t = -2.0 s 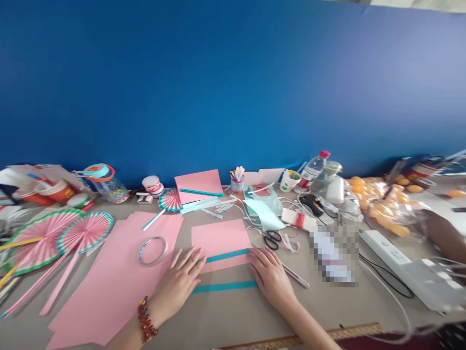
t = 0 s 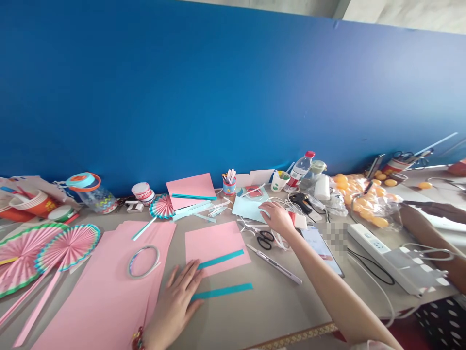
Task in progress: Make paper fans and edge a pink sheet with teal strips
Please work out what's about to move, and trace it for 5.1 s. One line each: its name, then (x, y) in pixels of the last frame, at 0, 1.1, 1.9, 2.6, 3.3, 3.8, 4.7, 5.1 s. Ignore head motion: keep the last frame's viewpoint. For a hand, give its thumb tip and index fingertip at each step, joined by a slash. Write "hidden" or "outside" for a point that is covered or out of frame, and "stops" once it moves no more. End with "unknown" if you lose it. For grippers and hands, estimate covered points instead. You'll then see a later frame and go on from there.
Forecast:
teal paper strip: (194, 197) (194, 197) (194, 197) (194, 197) (188, 196) (195, 200) (184, 229) (184, 229)
small pink paper sheet: (191, 190) (191, 190) (191, 190) (191, 190) (191, 190) (195, 193) (160, 177) (152, 190)
light blue paper sheet: (250, 207) (251, 208) (251, 208) (243, 200) (249, 210) stops
left hand: (198, 293)/(207, 270) (200, 291)/(205, 268) (201, 291)/(205, 269) (201, 291)/(206, 268) (169, 195)/(166, 189) (182, 197)/(178, 190) (143, 196)/(139, 194) (134, 202)/(131, 203)
right hand: (263, 210)/(258, 208) (266, 192)/(263, 194) (262, 197)/(259, 197) (247, 206)/(247, 209) (205, 210)/(201, 202) (210, 210)/(205, 203) (199, 210)/(197, 207) (179, 202)/(181, 198)

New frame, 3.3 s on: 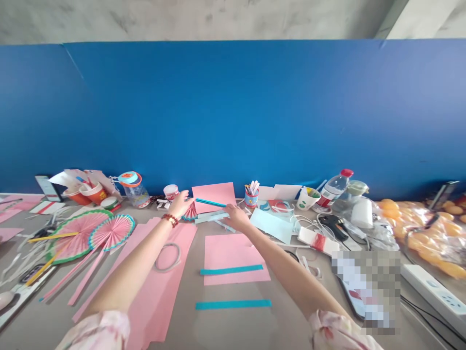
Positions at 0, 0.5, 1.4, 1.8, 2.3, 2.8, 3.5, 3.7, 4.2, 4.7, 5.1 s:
tape roll: (167, 257) (167, 257) (167, 257) (167, 257) (167, 257) (167, 257) (168, 256) (165, 254) (233, 293) (270, 286) (245, 284)
teal paper strip: (211, 202) (217, 207) (205, 234) stops
small pink paper sheet: (214, 196) (218, 201) (189, 182) (181, 192) (182, 196) (189, 197) (196, 215) stops
small pink paper fan with teal edge: (189, 210) (189, 210) (189, 210) (192, 210) (194, 211) (196, 212) (194, 199) stops
left hand: (194, 200)/(192, 194) (205, 203)/(202, 196) (174, 197)/(170, 195) (165, 202)/(163, 202) (166, 210)/(165, 206) (169, 202)/(170, 201) (171, 265)/(167, 270) (167, 266)/(164, 269) (233, 301)/(235, 301) (233, 320)/(234, 286) (227, 283)/(230, 284)
right hand: (225, 218)/(222, 210) (230, 220)/(226, 211) (219, 217)/(218, 215) (201, 207)/(203, 203) (201, 191)/(200, 188) (206, 198)/(208, 195) (248, 282)/(243, 285) (253, 297)/(246, 299) (242, 311)/(242, 315) (276, 289)/(277, 299) (257, 291)/(257, 297)

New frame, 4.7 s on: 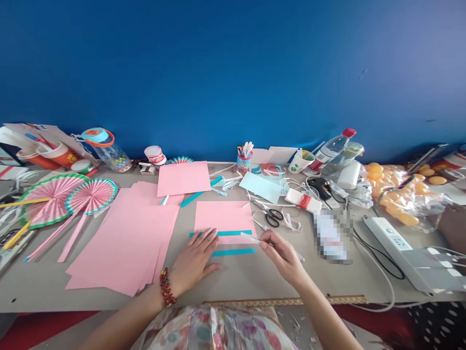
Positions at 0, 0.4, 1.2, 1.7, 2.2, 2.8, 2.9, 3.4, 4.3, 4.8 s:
tape roll: (256, 239) (233, 238) (238, 232) (245, 230) (250, 233) (250, 237) stops
left hand: (221, 264)/(223, 239) (216, 239)/(218, 239) (208, 233)/(205, 238) (188, 228)/(188, 232) (189, 229)/(189, 233) (187, 228)/(187, 232) (188, 229)/(187, 233) (187, 230)/(186, 234) stops
right hand: (262, 241)/(262, 248) (244, 244)/(244, 248) (238, 236)/(238, 237) (241, 228)/(241, 233) (240, 227)/(243, 229) (237, 228)/(240, 233) (237, 229)/(240, 234) stops

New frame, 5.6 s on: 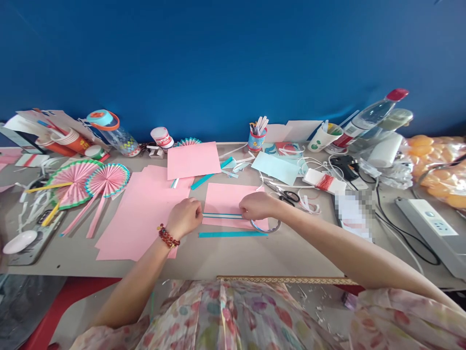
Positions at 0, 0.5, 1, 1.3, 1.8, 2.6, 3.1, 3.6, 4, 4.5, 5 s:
tape roll: (265, 222) (265, 222) (264, 222) (264, 220) (264, 219) (265, 220) (268, 220) (271, 223) (271, 222) (271, 223) (282, 232)
left hand: (197, 213)/(198, 217) (197, 213)/(197, 216) (196, 213)/(197, 217) (196, 213)/(196, 217) (195, 212)/(196, 214) (231, 252)/(229, 215) (229, 256)/(228, 217) (229, 255)/(228, 218) (229, 253)/(228, 217) (244, 256)/(245, 217) (245, 253)/(247, 219)
right hand: (250, 215)/(253, 219) (250, 216)/(254, 221) (251, 217)/(254, 222) (248, 217)/(253, 219) (246, 217)/(253, 219) (245, 217)/(254, 220) (246, 216)/(254, 217) (247, 218)/(256, 221) (246, 219)/(256, 221) (246, 215)/(260, 221) (262, 214)/(272, 223)

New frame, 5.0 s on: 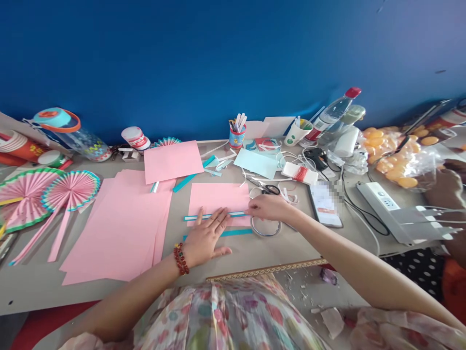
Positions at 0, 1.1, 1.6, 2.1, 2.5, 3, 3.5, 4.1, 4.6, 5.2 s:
tape roll: (266, 225) (266, 226) (270, 227) (269, 228) (269, 230) (260, 244) (268, 253) (247, 249) (245, 260) (253, 230)
left hand: (232, 250)/(232, 216) (241, 256)/(247, 218) (243, 258)/(250, 220) (246, 257)/(250, 222) (245, 255)/(248, 224) (248, 260)/(250, 223) (248, 260)/(250, 224) (239, 237)/(234, 240) (206, 246)/(203, 255) (185, 238)/(183, 246)
right hand: (247, 210)/(257, 217) (248, 212)/(254, 213) (251, 211)/(259, 215) (254, 210)/(257, 214) (255, 212)/(256, 215) (254, 220)/(254, 219) (271, 232)/(265, 227) (254, 245)/(245, 228) (248, 253)/(254, 262) (258, 236)/(256, 237)

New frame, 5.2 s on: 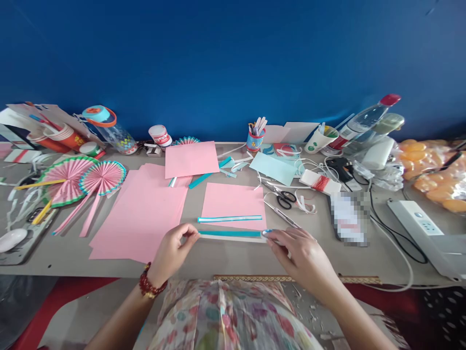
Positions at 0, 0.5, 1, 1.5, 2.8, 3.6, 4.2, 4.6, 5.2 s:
tape roll: (267, 233) (273, 227) (276, 226) (277, 225) (281, 223) stops
right hand: (271, 240)/(269, 242) (280, 233)/(269, 226) (279, 231)/(276, 232) (268, 229)/(270, 232) (269, 233)/(263, 221) (270, 234)/(268, 235) stops

